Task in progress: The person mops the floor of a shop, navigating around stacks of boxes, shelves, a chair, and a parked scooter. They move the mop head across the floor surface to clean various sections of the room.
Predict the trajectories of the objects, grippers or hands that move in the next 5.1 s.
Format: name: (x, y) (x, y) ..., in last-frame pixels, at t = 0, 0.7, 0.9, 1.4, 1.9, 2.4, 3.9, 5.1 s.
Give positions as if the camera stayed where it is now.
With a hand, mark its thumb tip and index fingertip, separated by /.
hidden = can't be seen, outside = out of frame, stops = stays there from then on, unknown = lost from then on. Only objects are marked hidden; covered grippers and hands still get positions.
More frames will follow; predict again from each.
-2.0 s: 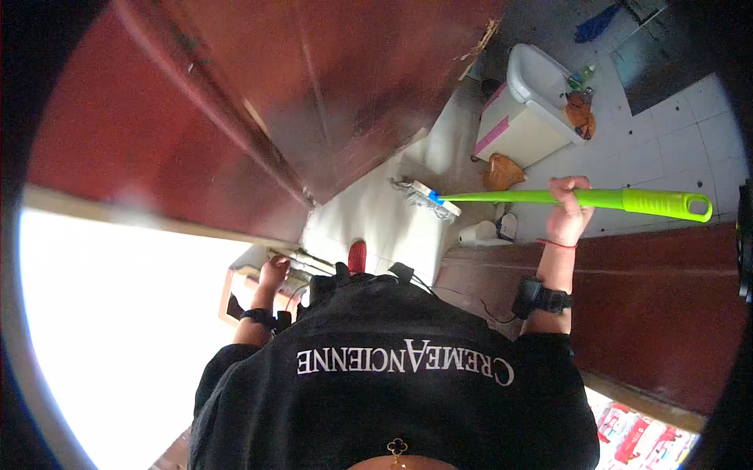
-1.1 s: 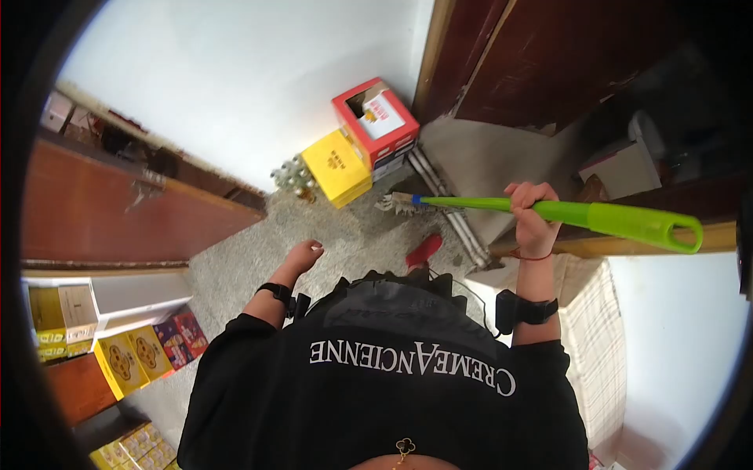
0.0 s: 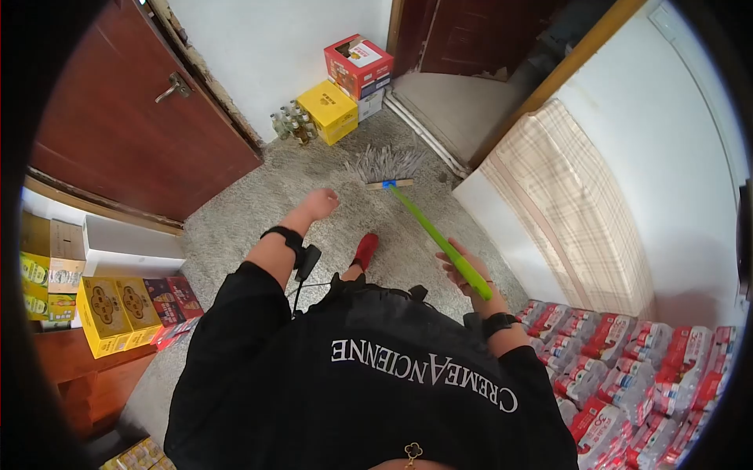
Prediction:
green-handled string mop: (424, 221) (408, 198) (408, 179) (399, 138) (412, 189) (423, 263) (467, 249) (437, 171)
left hand: (339, 204)/(335, 201) (421, 232)/(419, 224) (426, 219)/(424, 208) (425, 182)/(415, 173) (448, 244)/(436, 231) (465, 310)/(450, 305) (491, 287)/(471, 288) (457, 210)/(445, 200)
right hand: (457, 248)/(448, 240) (467, 295)/(469, 273) (466, 263)/(469, 244) (434, 202)/(438, 188) (456, 277)/(458, 257) (483, 359)/(485, 338) (508, 334)/(507, 314) (476, 238)/(475, 222)

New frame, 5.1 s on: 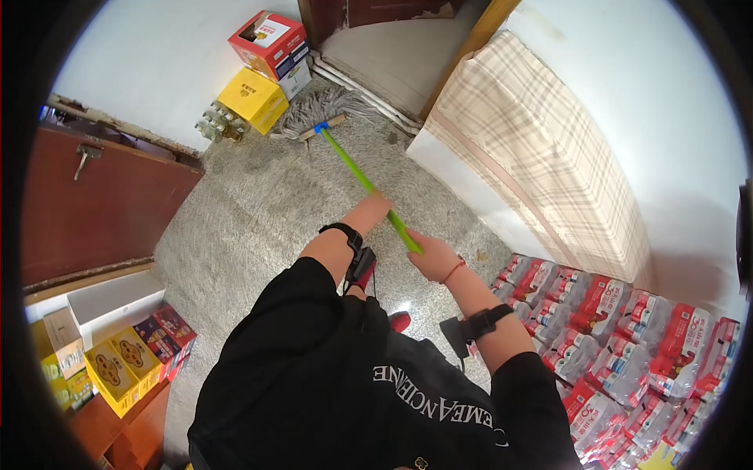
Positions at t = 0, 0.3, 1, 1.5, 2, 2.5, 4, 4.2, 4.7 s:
green-handled string mop: (351, 166) (349, 172) (407, 338) (396, 315) (385, 258) (412, 341) (440, 346) (441, 372) (461, 423)
left hand: (392, 207)/(377, 194) (388, 215)/(369, 203) (449, 378)/(437, 373) (434, 355)/(429, 341) (416, 299)/(409, 283) (448, 385)/(439, 361) (458, 366)/(441, 352) (459, 390)/(445, 378) (475, 445)/(464, 442)
right hand: (412, 255)/(409, 230) (405, 269)/(405, 242) (459, 437)/(464, 419) (445, 410)/(450, 393) (427, 349)/(431, 328) (455, 429)/(459, 413) (460, 416)/(464, 399) (462, 439)/(466, 423) outside/(477, 469)

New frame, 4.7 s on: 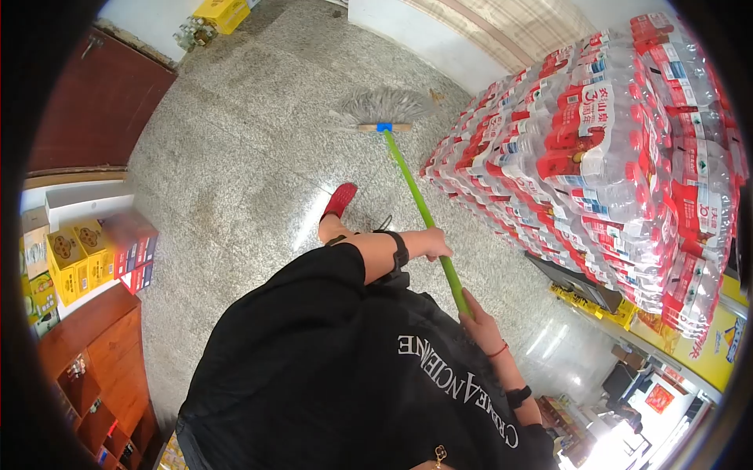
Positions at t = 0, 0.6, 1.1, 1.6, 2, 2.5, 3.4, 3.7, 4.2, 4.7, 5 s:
green-handled string mop: (409, 180) (432, 113) (418, 150) (395, 229) (367, 164) (341, 88) (265, 242) (200, 215) (146, 185) (150, 192) (152, 212)
left hand: (454, 254)/(435, 254) (455, 179)/(443, 169) (442, 222)/(434, 221) (440, 306)/(430, 297) (418, 229)/(407, 216) (380, 138)/(377, 147) (320, 254)/(315, 252) (245, 223)/(240, 219) (174, 199)/(179, 196) (179, 242)/(177, 237) (170, 280)/(167, 271)
right hand: (462, 314)/(466, 289) (448, 214)/(457, 200) (436, 282)/(448, 256) (443, 367)/(451, 341) (414, 295)/(422, 265) (361, 166)/(369, 142) (334, 300)/(316, 268) (249, 261)/(239, 233) (176, 215)/(180, 204) (177, 229)/(189, 227) (172, 258)/(187, 252)

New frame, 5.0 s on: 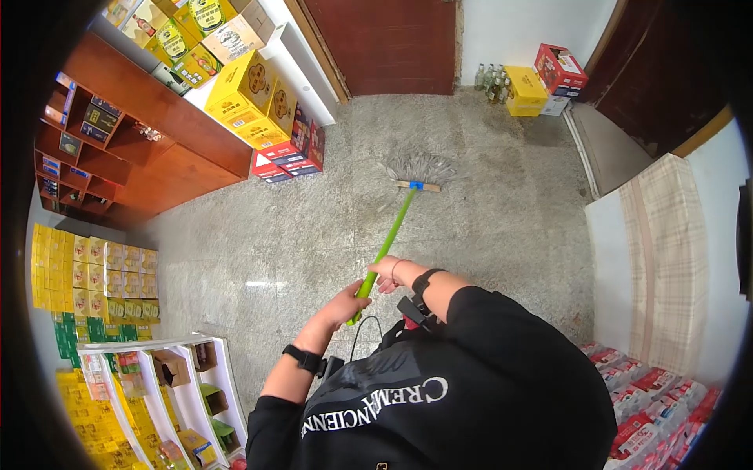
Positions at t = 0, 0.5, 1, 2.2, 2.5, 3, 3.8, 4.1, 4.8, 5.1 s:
green-handled string mop: (397, 226) (399, 201) (441, 112) (360, 215) (340, 226) (330, 147) (320, 130) (313, 176) (368, 242) (448, 225)
left hand: (369, 300)/(364, 280) (378, 261)/(379, 250) (434, 145)/(433, 145) (325, 303)/(323, 289) (320, 314)/(316, 301) (326, 189)/(329, 187) (307, 178)/(307, 176) (286, 242)/(286, 232) (300, 328)/(305, 303) (367, 291)/(376, 267)
right hand: (368, 268)/(377, 273) (373, 233)/(375, 243) (420, 139)/(419, 147) (334, 274)/(337, 279) (325, 286)/(329, 291) (326, 183)/(327, 190) (308, 173)/(314, 177) (291, 228)/(305, 231) (319, 287)/(331, 291) (391, 256)/(395, 260)

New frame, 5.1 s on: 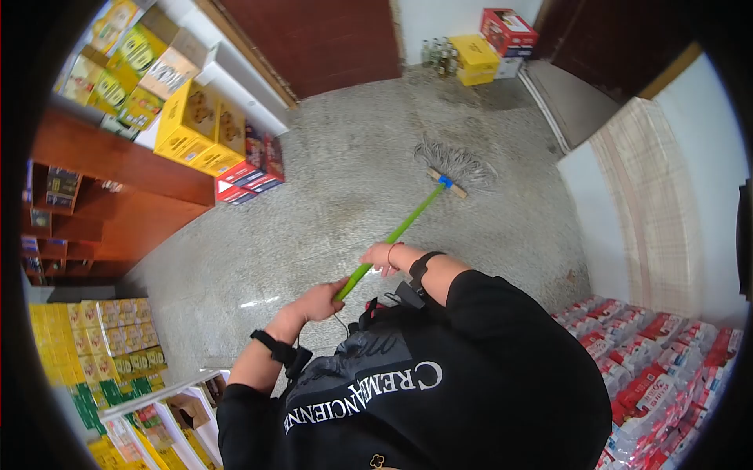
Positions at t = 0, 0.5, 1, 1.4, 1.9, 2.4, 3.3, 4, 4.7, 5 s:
green-handled string mop: (412, 217) (514, 183) (498, 210) (432, 298) (456, 326) (547, 347) (499, 387) (442, 421) (558, 377) (576, 370)
left hand: (342, 305)/(346, 278) (481, 230)/(482, 213) (436, 262)/(444, 239) (331, 358)/(344, 334) (367, 384)/(380, 360) (493, 390)/(504, 370) (423, 431)/(436, 412) (353, 468)/(364, 452) (504, 424)/(515, 405) (539, 413)/(547, 396)
right hand: (360, 262)/(367, 263) (484, 200)/(478, 200) (455, 228)/(452, 225) (370, 310)/(369, 309) (404, 336)/(399, 328) (509, 351)/(507, 340) (442, 391)/(443, 388) (388, 431)/(385, 418) (520, 384)/(515, 376) (548, 374)/(546, 369)

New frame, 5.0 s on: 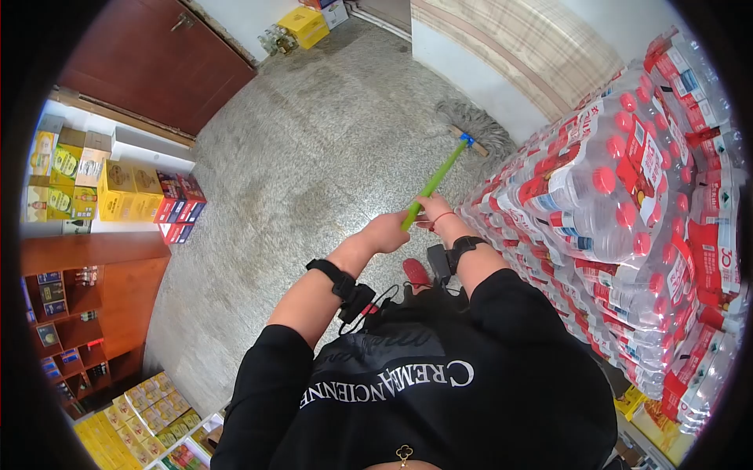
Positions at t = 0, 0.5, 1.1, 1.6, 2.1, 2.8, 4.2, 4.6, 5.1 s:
green-handled string mop: (440, 173) (369, 247) (313, 311) (335, 209) (359, 120) (294, 257) (232, 153) (228, 137) (231, 222)
left hand: (403, 238)/(408, 215) (312, 328)/(315, 304) (280, 396)/(278, 375) (296, 292)/(297, 269) (341, 170)/(342, 158) (278, 347)/(273, 326) (229, 207)/(229, 199) (225, 183)/(226, 177) (224, 314)/(221, 299)
right hand: (415, 199)/(416, 198) (342, 278)/(346, 279) (296, 347)/(305, 347) (320, 244)/(325, 248) (355, 146)/(356, 151) (290, 293)/(301, 293) (239, 187)/(247, 190) (235, 167)/(241, 170) (239, 276)/(252, 277)

